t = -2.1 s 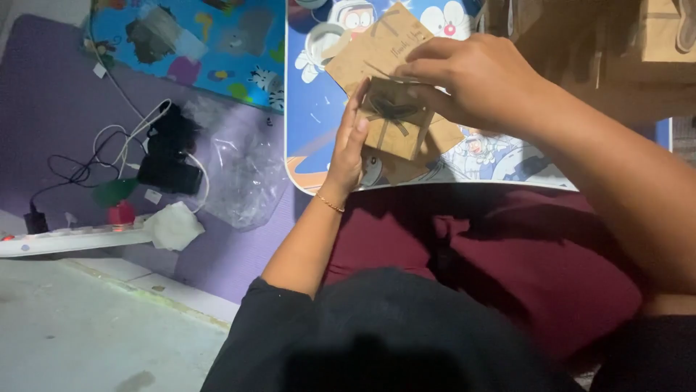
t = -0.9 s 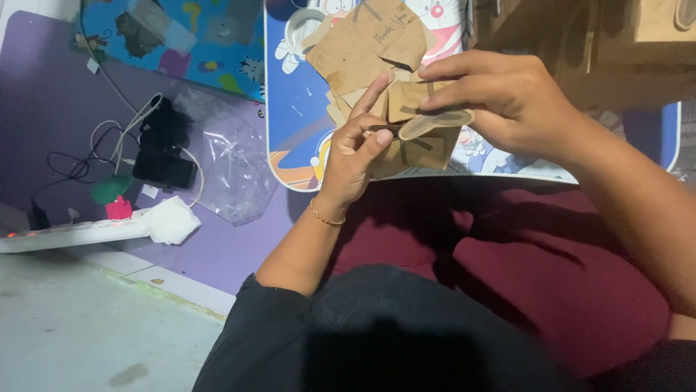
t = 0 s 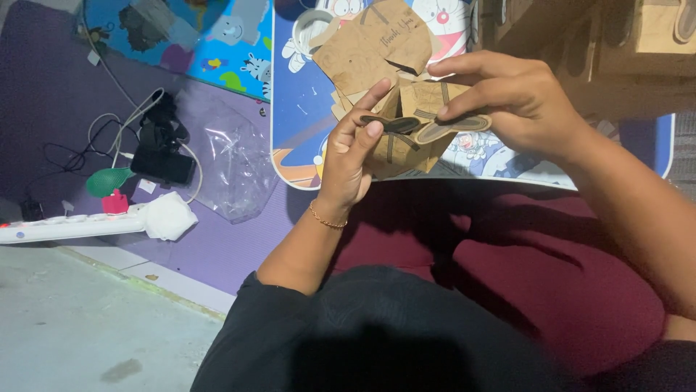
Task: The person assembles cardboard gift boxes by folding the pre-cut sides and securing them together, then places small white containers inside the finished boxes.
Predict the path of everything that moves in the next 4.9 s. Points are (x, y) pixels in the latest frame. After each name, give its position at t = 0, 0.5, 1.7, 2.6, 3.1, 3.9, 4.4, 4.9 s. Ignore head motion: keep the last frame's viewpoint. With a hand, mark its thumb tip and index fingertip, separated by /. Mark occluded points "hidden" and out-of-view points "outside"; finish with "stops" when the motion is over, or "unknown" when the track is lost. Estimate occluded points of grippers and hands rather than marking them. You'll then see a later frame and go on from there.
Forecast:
folded brown gift box with butterfly top: (410, 126) (405, 124) (399, 124) (398, 119) (398, 120) (401, 120) (397, 120) (388, 111)
left hand: (379, 123)/(384, 129) (377, 118)/(381, 120) (381, 131)/(354, 109) (400, 130)/(391, 137) (398, 130)/(389, 138) (397, 132)/(388, 139) (385, 125)/(376, 132) (366, 108)/(352, 100)
right hand: (484, 101)/(443, 115) (460, 126)/(436, 127) (442, 133)/(424, 138) (425, 123)/(433, 123) (417, 116)/(425, 121) (420, 111)/(426, 116) (425, 120)/(438, 125) (406, 166)/(390, 96)

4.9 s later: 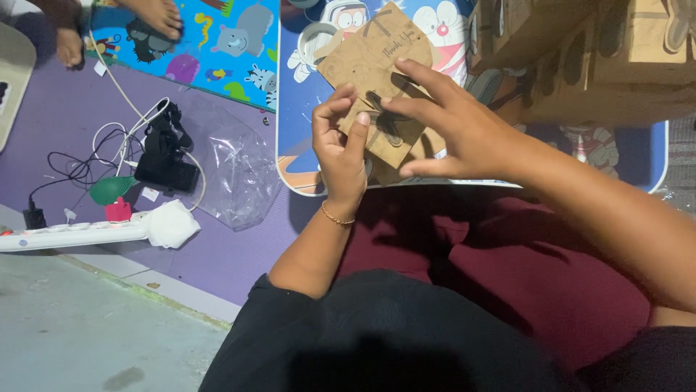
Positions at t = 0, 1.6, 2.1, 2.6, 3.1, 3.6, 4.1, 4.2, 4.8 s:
brown Thank You cardboard box blank: (374, 50) (374, 50) (374, 50) (374, 50) (390, 62) (390, 63) (366, 45) (375, 40) (424, 99)
left hand: (364, 116)/(350, 108) (342, 124)/(324, 86) (343, 66)/(315, 28) (415, 60)/outside (430, 95)/(420, 57) (409, 76)/(391, 18) (351, 16)/outside (358, 12)/outside (395, 76)/(397, 79)
right hand: (403, 171)/(386, 104) outside outside (687, 195)/outside (492, 141)/(478, 105) (493, 139)/(474, 109) (487, 136)/(469, 106) (483, 137)/(465, 107) (470, 92)/(478, 59)

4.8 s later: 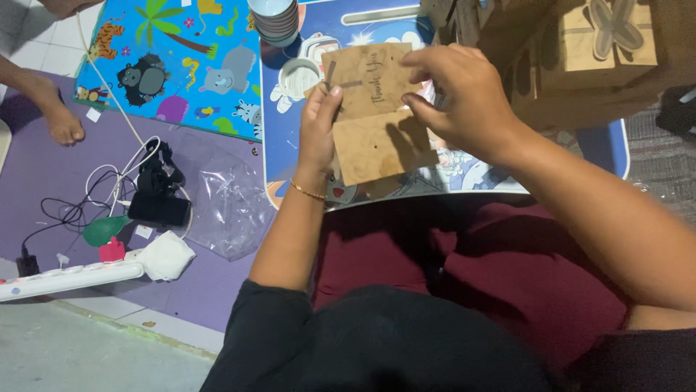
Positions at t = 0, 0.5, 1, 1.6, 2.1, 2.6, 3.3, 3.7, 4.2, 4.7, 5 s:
brown Thank You cardboard box blank: (377, 111) (380, 134) (378, 121) (343, 99) (347, 94) (354, 86) (343, 99) (350, 96) (373, 90) (374, 87) (360, 90)
left hand: (340, 90)/(343, 93) (349, 116)/(352, 101) (348, 118)/(349, 109) (320, 109)/(318, 96) (337, 117)/(323, 112) (369, 135)/(360, 115) (290, 130)/(323, 89) (300, 135)/(322, 96) (338, 120)/(345, 91) (339, 110)/(308, 86) (344, 119)/(283, 78)
right hand: (407, 97)/(406, 66) (416, 89)/(397, 57) (389, 111)/(379, 65) (366, 188)/(342, 95) (396, 118)/(375, 95) (439, 87)/(402, 63) (410, 73)/(395, 74) (410, 80)/(395, 77) (434, 80)/(400, 54) (413, 69)/(394, 61) (411, 81)/(395, 59)

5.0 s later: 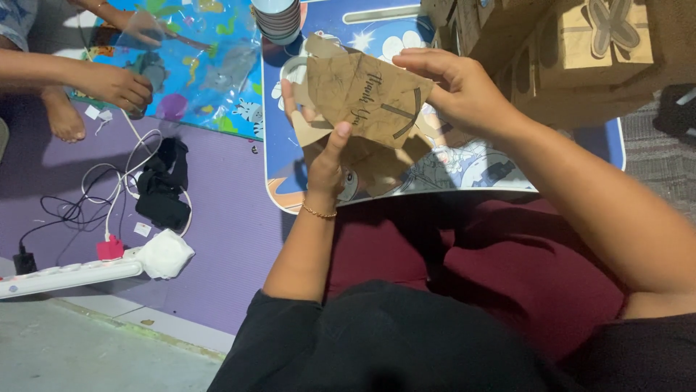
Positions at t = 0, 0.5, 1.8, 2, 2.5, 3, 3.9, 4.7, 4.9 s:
brown Thank You cardboard box blank: (362, 96) (354, 107) (365, 100) (366, 97) (377, 91) (387, 99) (377, 104) (399, 101) (403, 100)
left hand: (345, 123)/(284, 80) (365, 142)/(278, 103) (387, 126)/(332, 97) (397, 122)/(337, 95) (409, 134)/(352, 99) (348, 120)/(326, 93) (342, 114)/(339, 83) (374, 113)/(354, 79) (383, 116)/(366, 80)
right hand: (412, 84)/(396, 62) (413, 86)/(400, 73) (384, 114)/(399, 68) (402, 105)/(406, 76) (427, 73)/(421, 21) (422, 63)/(412, 23) (400, 63)/(388, 64) (435, 60)/(441, 71) (442, 63)/(446, 71)

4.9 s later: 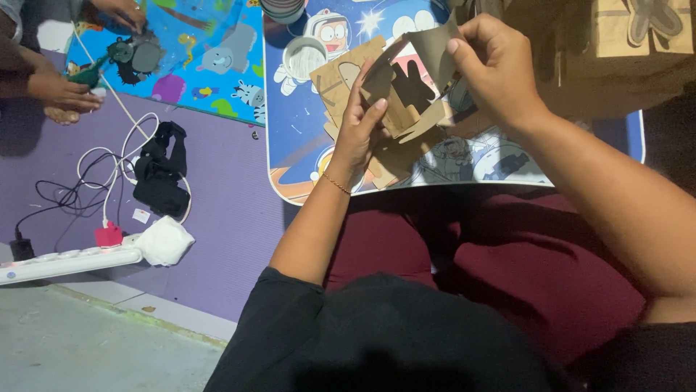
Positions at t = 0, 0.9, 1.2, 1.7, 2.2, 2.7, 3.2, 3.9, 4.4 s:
brown Thank You cardboard box blank: (409, 83) (387, 67) (382, 66) (380, 67) (373, 67) (387, 67) (392, 60) (404, 56) (399, 57)
left hand: (387, 99)/(369, 61) (373, 96)/(347, 62) (373, 101)/(347, 67) (366, 94)/(344, 67) (351, 90)/(339, 71) (368, 93)/(349, 65) (374, 96)/(352, 63) (375, 95)/(366, 66) (376, 97)/(363, 69)
right hand: (452, 43)/(456, 52) (409, 89)/(421, 73) (414, 96)/(444, 109) (407, 82)/(418, 80) (433, 77)/(404, 61) (412, 75)/(419, 74) (422, 63)/(431, 56) (427, 60)/(432, 48) (419, 69)/(430, 43)

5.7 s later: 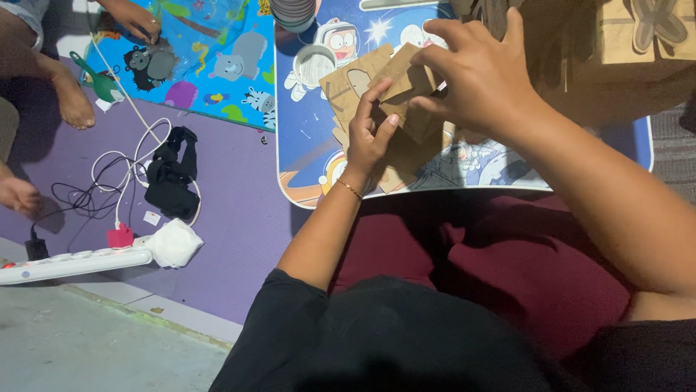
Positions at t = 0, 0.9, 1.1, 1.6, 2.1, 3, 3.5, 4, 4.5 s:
left hand: (396, 115)/(390, 83) (394, 113)/(390, 82) (393, 110)/(389, 80) (383, 101)/(373, 70) (372, 100)/(368, 67) (374, 100)/(372, 69) (375, 99)/(373, 69) stops
right hand: (416, 105)/(421, 63) (432, 73)/(423, 68) (428, 78)/(424, 69) (428, 61)/(427, 14) (440, 66)/(419, 55) (418, 88)/(407, 71) (412, 94)/(405, 85) (416, 92)/(406, 81) (415, 77)/(405, 71)

